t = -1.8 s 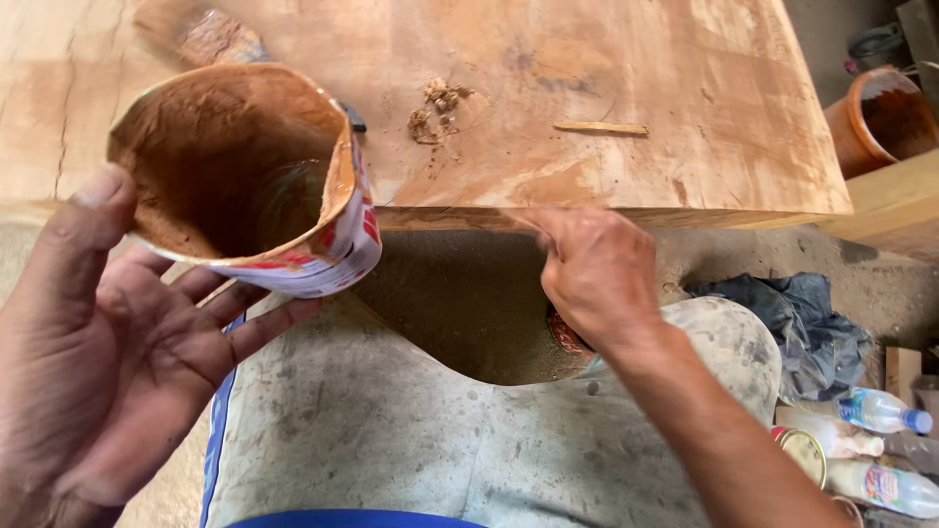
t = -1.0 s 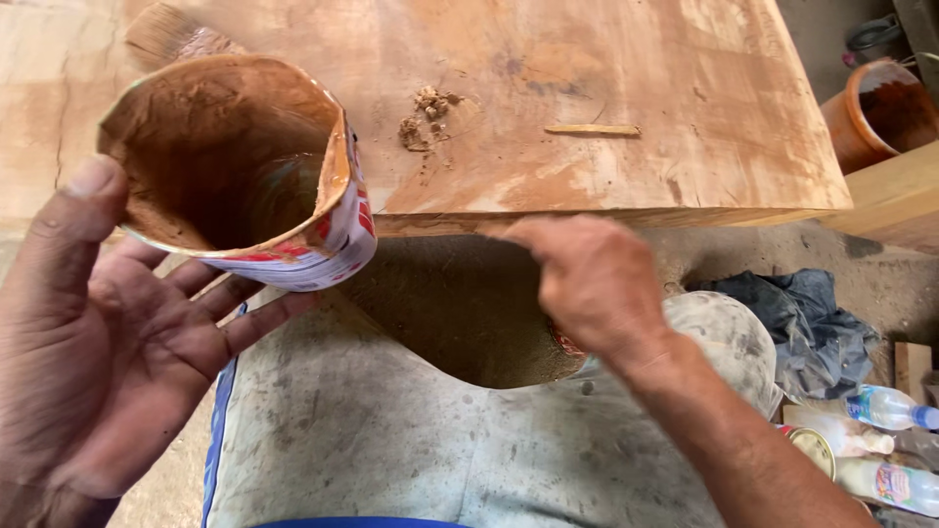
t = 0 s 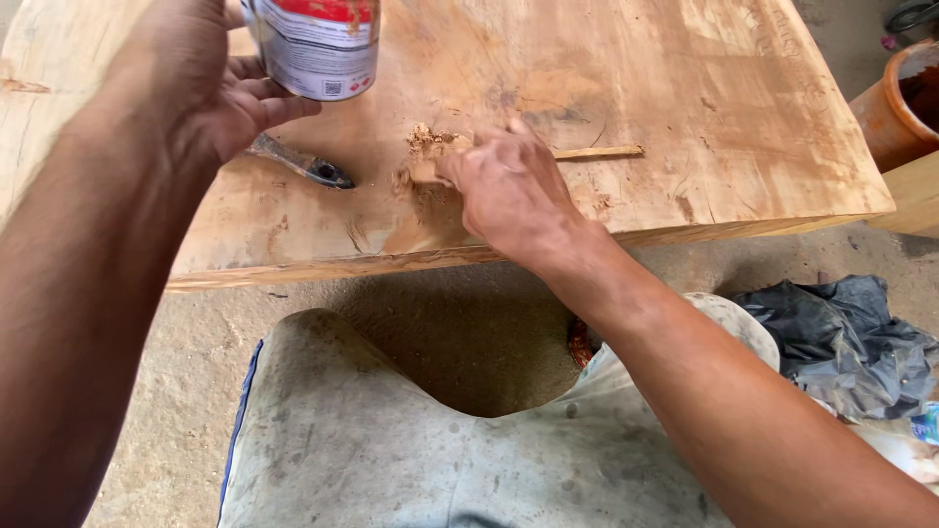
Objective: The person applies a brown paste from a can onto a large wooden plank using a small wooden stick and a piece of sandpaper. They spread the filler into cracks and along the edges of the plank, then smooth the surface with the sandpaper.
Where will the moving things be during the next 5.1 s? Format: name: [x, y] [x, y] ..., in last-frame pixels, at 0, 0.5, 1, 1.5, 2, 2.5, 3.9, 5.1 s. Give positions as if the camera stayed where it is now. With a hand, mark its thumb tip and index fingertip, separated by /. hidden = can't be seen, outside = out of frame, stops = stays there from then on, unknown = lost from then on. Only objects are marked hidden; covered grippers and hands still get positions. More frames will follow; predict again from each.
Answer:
piece of sandpaper: [431, 170] [694, 174] [701, 154] [603, 116] [603, 138] [609, 87] [588, 159] [632, 150]
small wooden stick: [596, 153] [596, 153] [596, 153] [495, 22] [465, 44] stops
left hand: outside/[232, 11] outside [561, 139]/[544, 108] [479, 54]/[461, 18] [347, 365]/[330, 327] [346, 364]/[318, 324] [347, 359]/[315, 322] [355, 348]/[322, 316]
right hand: [470, 160]/[452, 176] [699, 150]/[707, 142] [714, 130]/[720, 126] [644, 114]/[606, 114] [617, 120]/[590, 127] [629, 111]/[601, 114] [613, 166]/[591, 171] [641, 164]/[613, 163]

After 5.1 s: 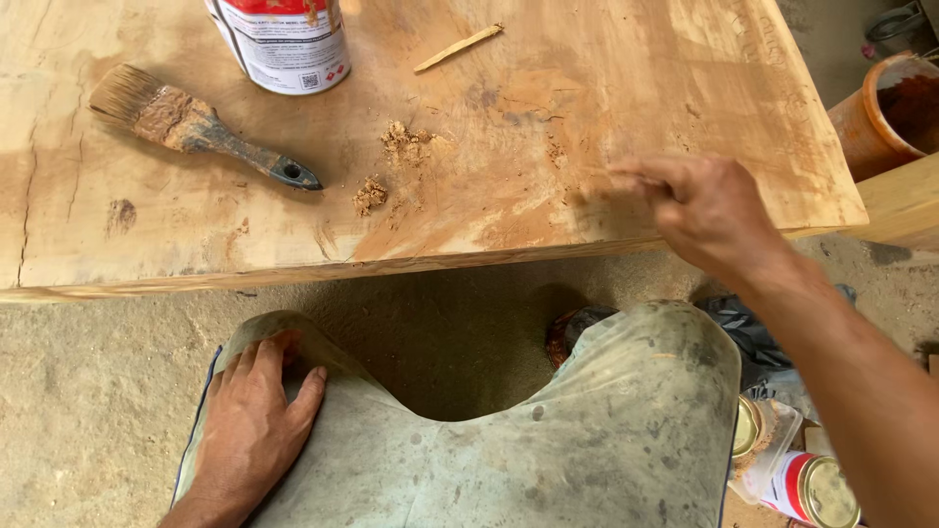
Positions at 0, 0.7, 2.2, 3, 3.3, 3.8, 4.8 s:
piece of sandpaper: [628, 176] [605, 218] [678, 208] [433, 135] [434, 174] [710, 219] [655, 204]
left hand: [318, 372]/[284, 335] [312, 369]/[284, 330] [278, 384]/[249, 345] [278, 386]/[252, 351] [278, 387]/[250, 354] [282, 379]/[257, 343] [283, 375]/[264, 338]
right hand: [636, 192]/[607, 188] [645, 229]/[622, 216] [692, 231]/[674, 217] [470, 138]/[431, 136] [498, 171]/[449, 174] [732, 244]/[721, 211] [657, 206]/[645, 224]

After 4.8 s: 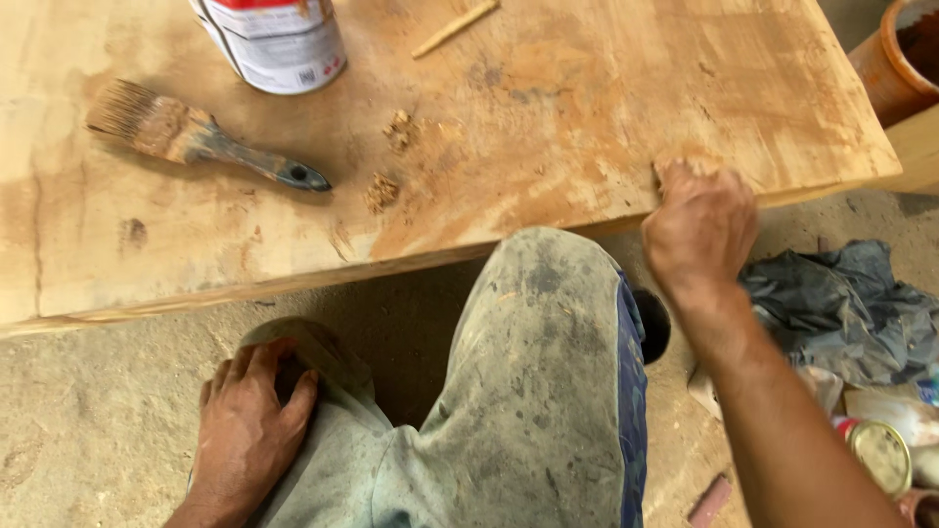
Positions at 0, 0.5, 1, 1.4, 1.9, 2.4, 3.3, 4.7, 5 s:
piece of sandpaper: [663, 176] [691, 171] [719, 170] [690, 242] [628, 203] [601, 205] [669, 202] [678, 150] [655, 200]
right hand: [665, 177]/[655, 197] [722, 194]/[685, 183] [691, 196]/[744, 165] [677, 256]/[693, 220] [662, 214]/[642, 200] [658, 236]/[628, 207] [642, 239]/[686, 194] [663, 170]/[668, 171] [691, 221]/[659, 190]

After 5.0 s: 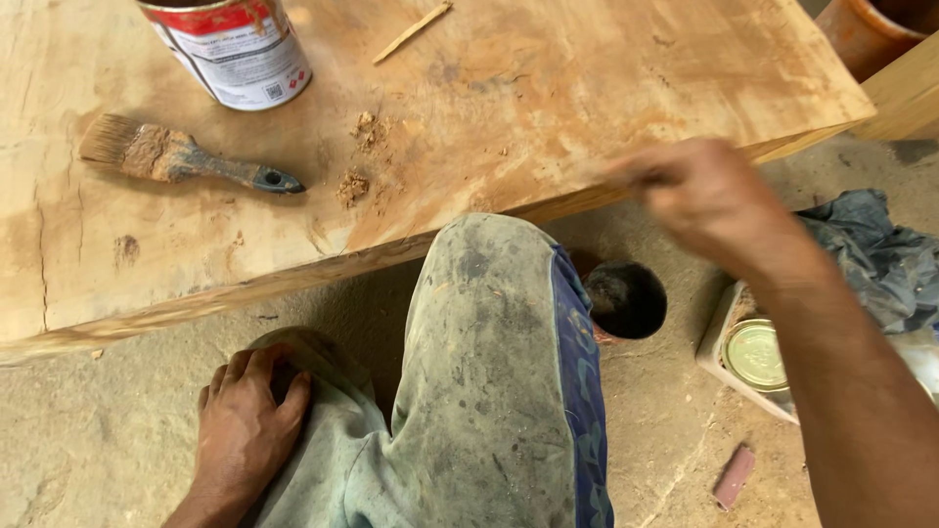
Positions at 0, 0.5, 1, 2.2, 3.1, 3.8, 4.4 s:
piece of sandpaper: [624, 172] [762, 107] [668, 136] [771, 11] [391, 172] [369, 203] [694, 71]
right hand: [662, 187]/[627, 162] [771, 117]/[781, 87] [710, 146]/[670, 142] [731, 49]/[722, 54] [462, 160]/[429, 158] [406, 173]/[387, 194] [732, 83]/[702, 70]

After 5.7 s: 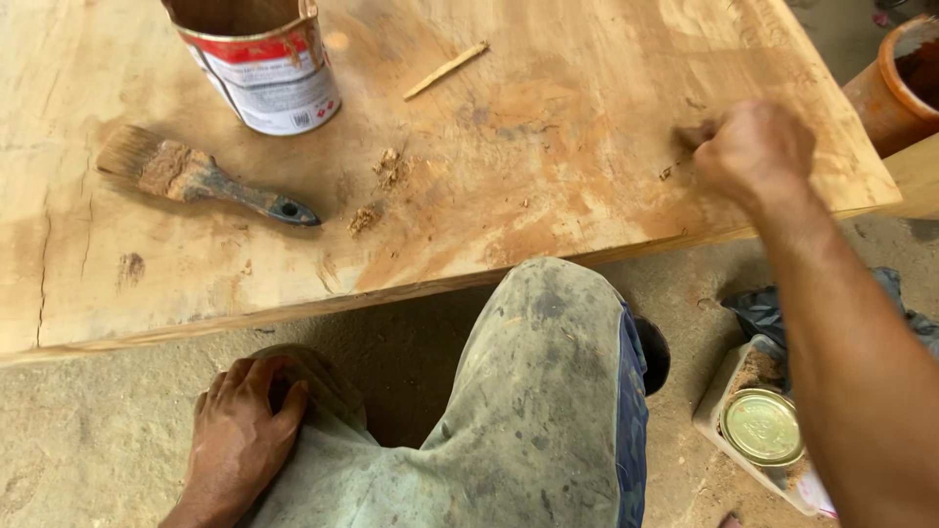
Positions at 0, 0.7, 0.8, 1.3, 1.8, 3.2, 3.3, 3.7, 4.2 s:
piece of sandpaper: [695, 135] [676, 128] [609, 152] [543, 123] [514, 120] [512, 75] [493, 128] [530, 134] [693, 154]
left hand: [300, 387]/[283, 363] [297, 386]/[277, 360] [297, 387]/[278, 361] [296, 386]/[276, 362] [292, 388]/[272, 361] [294, 392]/[280, 368] [292, 393]/[280, 369] [288, 397]/[270, 371] [279, 392]/[266, 368]
right hand: [705, 144]/[705, 150] [678, 134]/[691, 149] [624, 158]/[633, 173] [572, 133]/[558, 130] [550, 111]/[540, 130] [544, 122]/[488, 112] [561, 128]/[498, 122] [586, 154]/[520, 142] [686, 186]/[669, 169]

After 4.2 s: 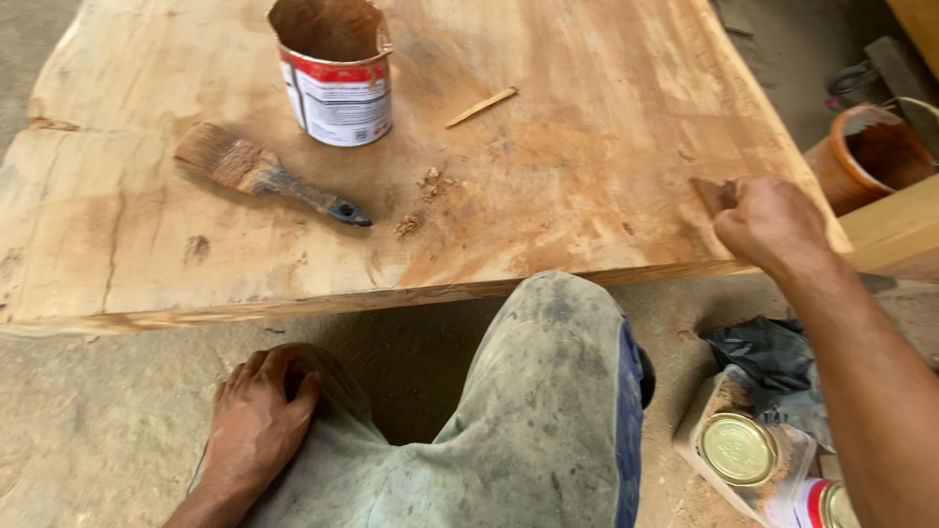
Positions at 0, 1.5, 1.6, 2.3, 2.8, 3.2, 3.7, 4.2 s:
piece of sandpaper: [713, 194] [563, 142] [561, 145] [532, 172] [541, 174] [532, 194] [528, 188] [566, 134]
left hand: [317, 377]/[305, 354] [251, 239]/[236, 217] [249, 189]/[217, 164] [204, 151]/[168, 147] [186, 177]/[137, 177] [184, 184]/[138, 186] [188, 188]/[148, 189] [187, 194]/[151, 193]
right hand: [705, 221]/[690, 206] [590, 156]/[577, 145] [592, 158]/[576, 154] [566, 162]/[544, 162] [579, 190]/[563, 201] [568, 181]/[545, 197] [560, 207]/[542, 203] [592, 147]/[568, 140]

